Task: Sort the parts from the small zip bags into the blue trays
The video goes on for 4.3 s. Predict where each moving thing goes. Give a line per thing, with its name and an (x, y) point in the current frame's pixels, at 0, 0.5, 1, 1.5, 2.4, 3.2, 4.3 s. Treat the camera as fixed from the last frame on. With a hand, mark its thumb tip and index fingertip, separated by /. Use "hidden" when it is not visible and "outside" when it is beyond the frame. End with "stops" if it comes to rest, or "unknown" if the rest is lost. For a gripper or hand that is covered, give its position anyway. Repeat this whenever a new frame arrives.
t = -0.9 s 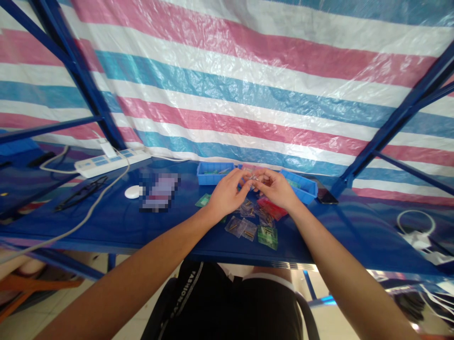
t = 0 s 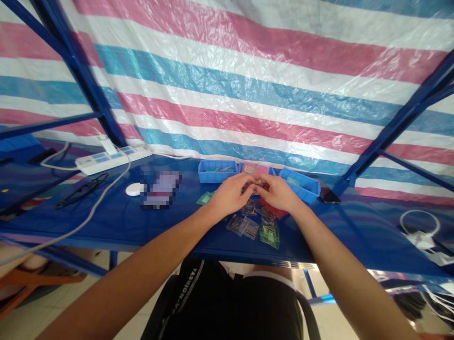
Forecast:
small clear zip bag: (255, 187) (254, 180) (257, 179) (259, 175) hidden hidden hidden
small clear zip bag: hidden hidden hidden hidden (253, 200) (256, 181) (258, 178)
left hand: (253, 186)/(257, 186) (257, 189)/(260, 174) (255, 184)/(258, 182) (255, 185)/(257, 169) (256, 201)/(257, 201) (251, 185)/(261, 178) (251, 183)/(259, 180)
right hand: (254, 188)/(248, 183) (258, 177)/(257, 171) (259, 173)/(256, 179) (263, 171)/(263, 177) (280, 169)/(286, 181) (259, 175)/(256, 173) (260, 170)/(257, 172)

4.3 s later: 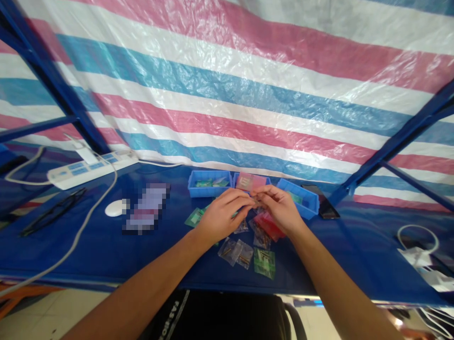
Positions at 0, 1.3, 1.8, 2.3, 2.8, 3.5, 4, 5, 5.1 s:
left hand: (248, 209)/(256, 206) (247, 204)/(254, 198) (254, 210)/(261, 192) (253, 210)/(261, 206) (253, 209)/(260, 196) (252, 208)/(258, 201) (259, 215)/(261, 190) (252, 207)/(257, 204) (253, 209)/(258, 205)
right hand: (257, 194)/(255, 193) (262, 197)/(255, 199) (261, 196)/(262, 189) (263, 205)/(262, 197) (260, 207)/(260, 206) (266, 202)/(260, 202) (264, 203)/(266, 210) (259, 210)/(255, 197) (259, 209)/(257, 205)

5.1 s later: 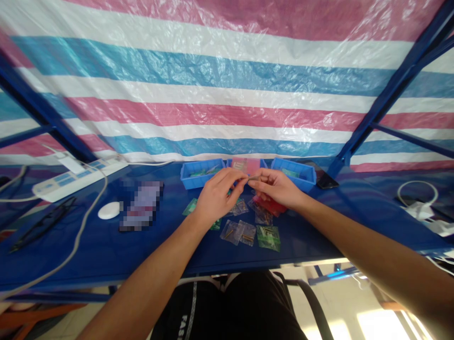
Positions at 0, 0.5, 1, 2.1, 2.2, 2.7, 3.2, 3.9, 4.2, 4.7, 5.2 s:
small clear zip bag: (250, 178) (249, 186) (250, 182) (250, 180) (250, 180) (251, 181) (248, 180) (248, 177) (243, 172) (238, 168) (237, 168)
left hand: (245, 184)/(250, 180) (253, 196)/(259, 178) (247, 188)/(252, 180) (247, 189)/(252, 178) (248, 189)/(253, 178) (246, 189)/(252, 178) (255, 196)/(255, 168) (246, 185)/(247, 177) (239, 180)/(246, 178) (240, 182)/(243, 166) (240, 183)/(241, 164)
right hand: (251, 184)/(250, 183) (252, 182)/(256, 190) (252, 179)/(256, 187) (251, 184)/(252, 191) (251, 184)/(251, 191) (250, 184)/(254, 194) (254, 177)/(257, 190) (256, 173)/(252, 185) (256, 174)/(251, 185) (254, 177)/(250, 188) (252, 178)/(250, 189)

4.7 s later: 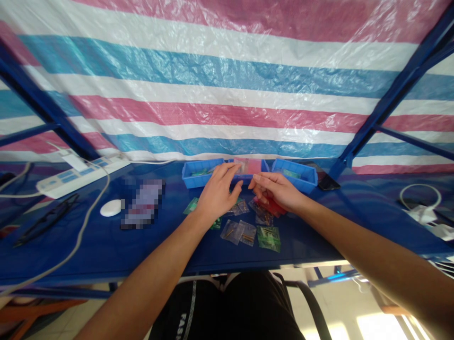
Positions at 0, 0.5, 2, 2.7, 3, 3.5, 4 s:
small clear zip bag: (240, 168) (239, 168) (235, 167) (244, 170) (253, 170) (287, 167) (287, 167)
left hand: (242, 182)/(245, 166) (241, 183)/(243, 164) (238, 189)/(240, 167) (241, 181)/(246, 164) (246, 186)/(257, 170) (241, 188)/(243, 172) (240, 188)/(244, 172)
right hand: (255, 177)/(252, 188) (253, 178)/(251, 189) (246, 219)/(237, 197) (250, 192)/(244, 180) (257, 179)/(251, 175) (280, 161)/(285, 167) (281, 159)/(285, 166)

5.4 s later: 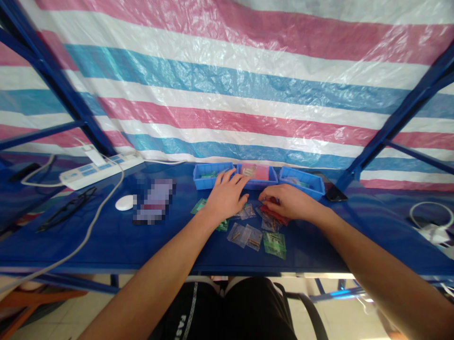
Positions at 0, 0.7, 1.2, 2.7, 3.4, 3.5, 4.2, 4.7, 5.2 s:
red zip bag: (275, 210) (279, 210) (278, 209) (272, 194) (268, 193) (268, 193) (264, 196) stops
right hand: (267, 203)/(260, 203) (266, 204)/(265, 199) (277, 205)/(269, 204) (272, 183)/(271, 176) (267, 190)/(266, 183) (267, 186)/(268, 184) (265, 187)/(265, 186) (265, 187)/(265, 188) (264, 187)/(264, 190)

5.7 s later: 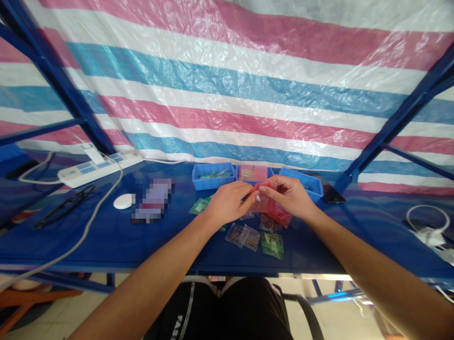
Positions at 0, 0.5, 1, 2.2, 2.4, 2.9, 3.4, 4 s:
red zip bag: (263, 197) (264, 194) (263, 193) (259, 191) (257, 190) (260, 187) (263, 185) (260, 191)
left hand: (257, 195)/(252, 200) (257, 190)/(258, 177) (254, 187)/(259, 180) (265, 200)/(263, 184) (265, 202)/(263, 180) (256, 191)/(265, 179) (257, 189)/(270, 175) (262, 195)/(273, 180)
right hand: (262, 189)/(262, 191) (266, 182)/(268, 186) (265, 183)/(271, 189) (265, 186)/(255, 187) (271, 184)/(256, 187) (266, 188)/(252, 191) (261, 190)/(259, 180) (260, 193)/(260, 189)

